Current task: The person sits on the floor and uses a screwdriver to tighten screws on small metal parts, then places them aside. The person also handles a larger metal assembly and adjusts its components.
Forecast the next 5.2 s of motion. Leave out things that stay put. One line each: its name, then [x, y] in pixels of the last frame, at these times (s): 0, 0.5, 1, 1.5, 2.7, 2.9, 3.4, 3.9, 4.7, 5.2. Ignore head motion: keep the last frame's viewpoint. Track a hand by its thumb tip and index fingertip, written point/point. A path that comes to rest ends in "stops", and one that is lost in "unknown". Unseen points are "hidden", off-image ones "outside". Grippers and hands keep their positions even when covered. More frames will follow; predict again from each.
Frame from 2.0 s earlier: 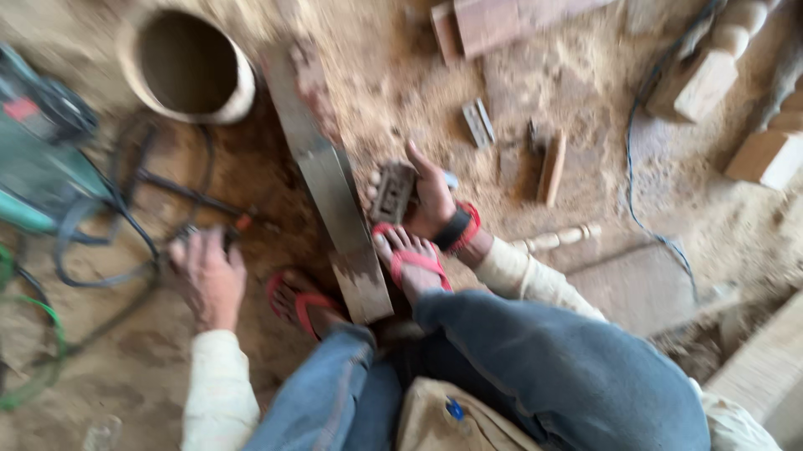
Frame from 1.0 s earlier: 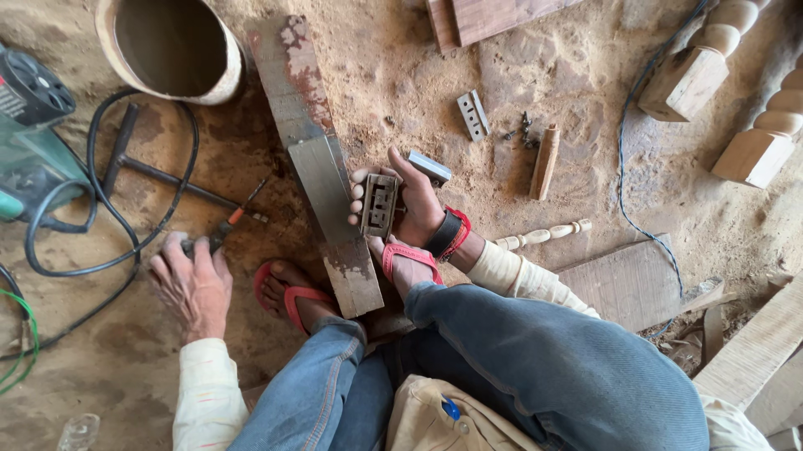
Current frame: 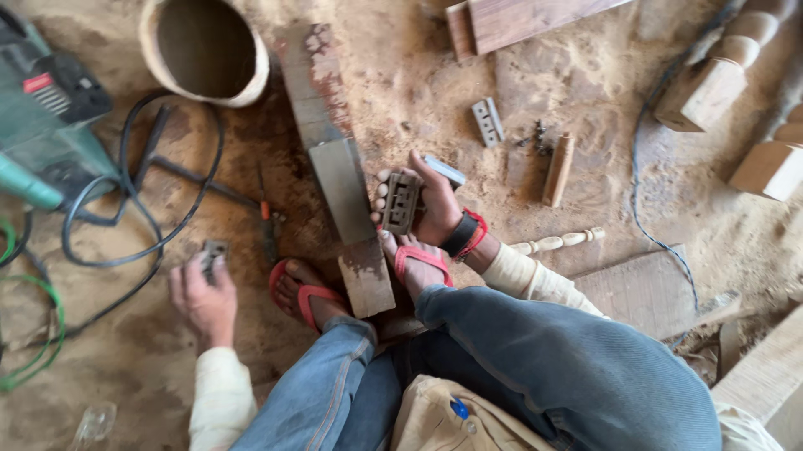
dark metal jig base: [400, 202] [406, 209] [425, 207] [542, 145] [390, 211] [391, 214] [388, 225] [388, 228] [388, 231] [377, 228]
silver metal clamp plate with holes: [488, 121] [488, 121] [488, 121] [488, 121] [363, 212] [365, 220] [358, 235] [375, 232] [378, 237] [368, 232]
left hand: [222, 258]/[209, 254] [312, 234]/[304, 219] [340, 242]/[336, 219] [446, 135]/[454, 126] [361, 230]/[378, 211] [358, 241]/[378, 218] [372, 264]/[360, 220] [383, 260]/[369, 206] [381, 261]/[375, 209] [375, 260]/[355, 200]
right hand: [415, 151]/[381, 176] [422, 161]/[381, 181] [438, 170]/[404, 177] [591, 116]/[547, 112] [393, 165]/[361, 189] [395, 166]/[362, 191] [389, 180]/[361, 204] [389, 180]/[360, 205] [386, 175]/[350, 204] [380, 227]/[350, 198]

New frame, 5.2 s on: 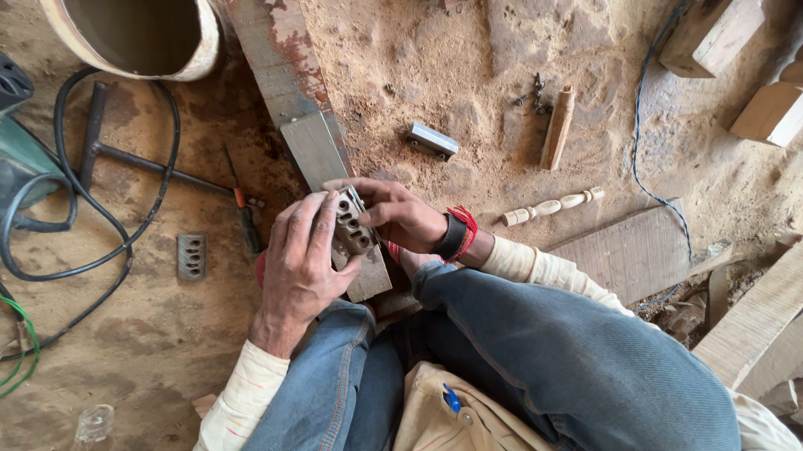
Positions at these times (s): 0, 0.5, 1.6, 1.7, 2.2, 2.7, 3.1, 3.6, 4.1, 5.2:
dark metal jig base: [360, 218] [366, 223] [506, 107] [503, 105] [489, 113] [481, 118] [415, 157] [374, 191] [366, 196] [364, 210]
silver metal clamp plate with holes: [350, 222] [357, 227] [495, 105] [493, 103] [479, 110] [471, 115] [406, 156] [365, 194] [356, 199] [354, 214]
small dark screws: [389, 89] [389, 89] hidden hidden hidden hidden hidden [345, 201] hidden hidden
left hand: [359, 252]/[332, 192] [359, 256]/[341, 199] [404, 79]/[397, 76] [401, 83]/[394, 75] [379, 90]/[386, 70] [435, 96]/[432, 100] [340, 213]/[350, 210] [334, 211]/[334, 198] [348, 200]/[343, 191] [351, 215]/[343, 205]
right hand: [363, 219]/[327, 185] [359, 234]/[335, 204] [504, 105]/[503, 74] [501, 105]/[498, 75] [487, 111]/[483, 83] [479, 115]/[473, 85] [413, 161]/[399, 130] [369, 200]/[353, 167] [365, 211]/[344, 174] [364, 225]/[338, 193]

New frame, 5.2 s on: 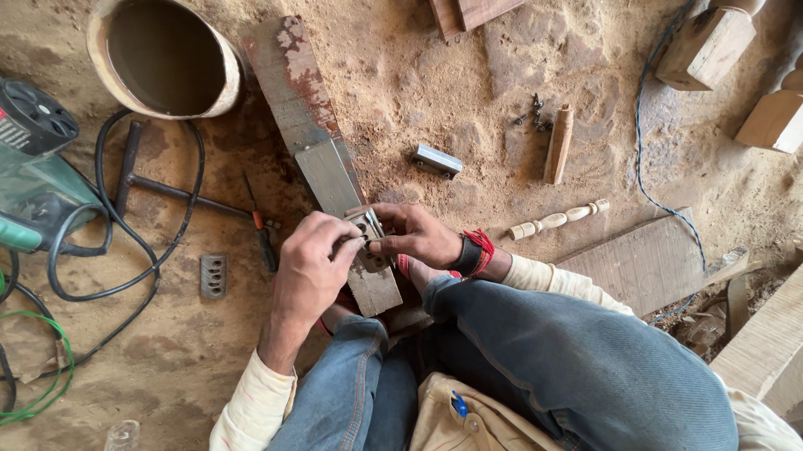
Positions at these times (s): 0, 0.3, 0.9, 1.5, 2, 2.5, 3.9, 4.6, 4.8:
dark metal jig base: [374, 234] [372, 237] [373, 228] [380, 214] [381, 214] [377, 215] [381, 213] stops
silver metal clamp plate with holes: [364, 238] [364, 239] [364, 232] [370, 217] [371, 216] [367, 217] [371, 214] stops
left hand: [362, 240]/[354, 232] [360, 240]/[352, 232] [359, 236]/[350, 223] [324, 232]/[321, 227] [332, 238]/[335, 227] [370, 244]/[367, 233] [247, 243]/[238, 234] [263, 254]/[250, 249] [221, 264]/[206, 255]
right hand: [373, 248]/[349, 218] [371, 249]/[348, 217] [373, 238]/[351, 207] [383, 219]/[359, 190] [382, 220]/[359, 188] [376, 223]/[355, 191] [377, 231]/[356, 187] [380, 229]/[360, 183] [381, 227]/[360, 181]

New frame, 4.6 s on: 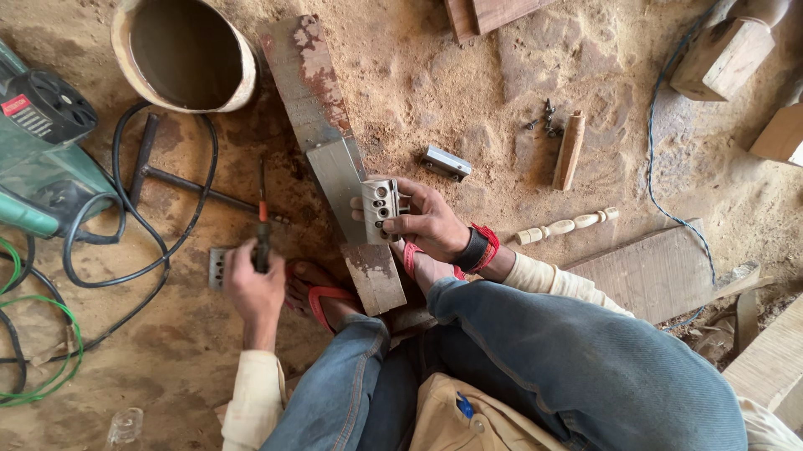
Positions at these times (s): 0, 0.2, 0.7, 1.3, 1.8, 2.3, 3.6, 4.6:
green and orange screwdriver: [263, 210] [259, 209] [298, 243] [312, 239] [342, 239] [357, 266] [359, 233] [368, 233]
left hand: [271, 248]/[258, 243] [230, 256]/[216, 246] [211, 264]/[188, 246] [236, 259]/[211, 240] [329, 278]/[301, 256] [378, 271]/[371, 237] [361, 290]/[351, 257] [371, 290]/[375, 270]

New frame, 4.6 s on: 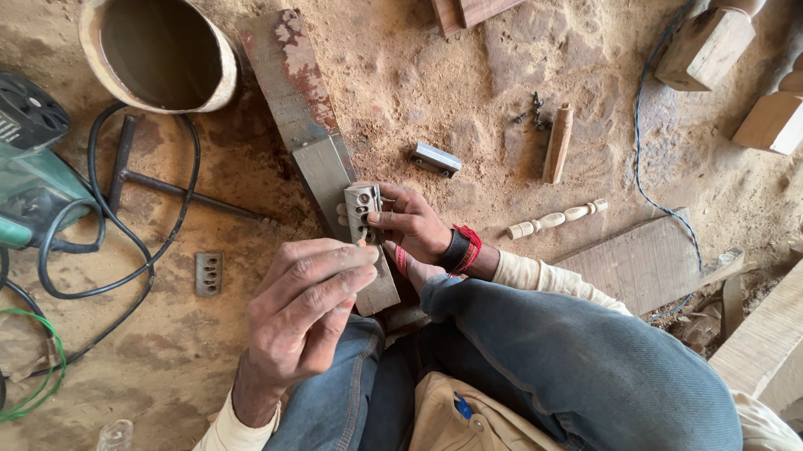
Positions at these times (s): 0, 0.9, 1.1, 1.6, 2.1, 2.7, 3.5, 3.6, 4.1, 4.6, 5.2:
green and orange screwdriver: [361, 243] [366, 249] [364, 241] [363, 243] [362, 245] [361, 243] hidden hidden hidden hidden [330, 287]
left hand: [364, 298]/[368, 277] [386, 323]/[378, 284] [368, 301]/[375, 282] [363, 298]/[368, 266] [386, 315]/[378, 275] [384, 301]/[375, 278] [372, 291]/[385, 285] [374, 293]/[386, 291] [398, 304]/[377, 310] [360, 290]/[362, 300] [326, 313]/[326, 290]
right hand: [373, 217]/[353, 188] [373, 218]/[352, 188] [372, 216]/[352, 187] [373, 217]/[353, 187] [373, 218]/[353, 190] [372, 220]/[352, 193] [367, 224]/[349, 195] [367, 225]/[348, 198] [370, 226]/[352, 201] [370, 224]/[354, 198] [366, 230]/[351, 206]

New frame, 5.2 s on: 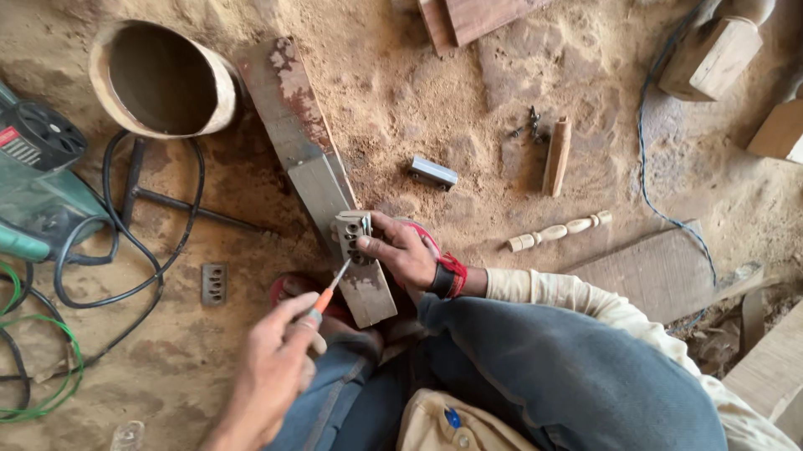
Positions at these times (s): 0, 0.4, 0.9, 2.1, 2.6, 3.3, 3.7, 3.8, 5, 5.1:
green and orange screwdriver: [324, 299] [342, 301] [347, 293] [289, 256] [298, 248] [315, 259] [311, 257] [309, 256] [343, 265] [354, 286]
left hand: [318, 325]/[321, 302] [344, 312]/[341, 293] [348, 315]/[341, 282] [264, 263]/[187, 245] [277, 251]/[205, 233] [321, 266]/[266, 253] [308, 265]/[250, 252] [306, 265]/[248, 251] [377, 299]/[373, 282] [361, 305]/[380, 290]
right hand: [361, 244]/[347, 220] [368, 242]/[355, 219] [367, 239]/[357, 219] [370, 229]/[352, 214] [368, 229]/[353, 216] [364, 241]/[352, 218] [362, 240]/[351, 216] [362, 240]/[351, 216] [368, 243]/[355, 214] [368, 246]/[353, 215]

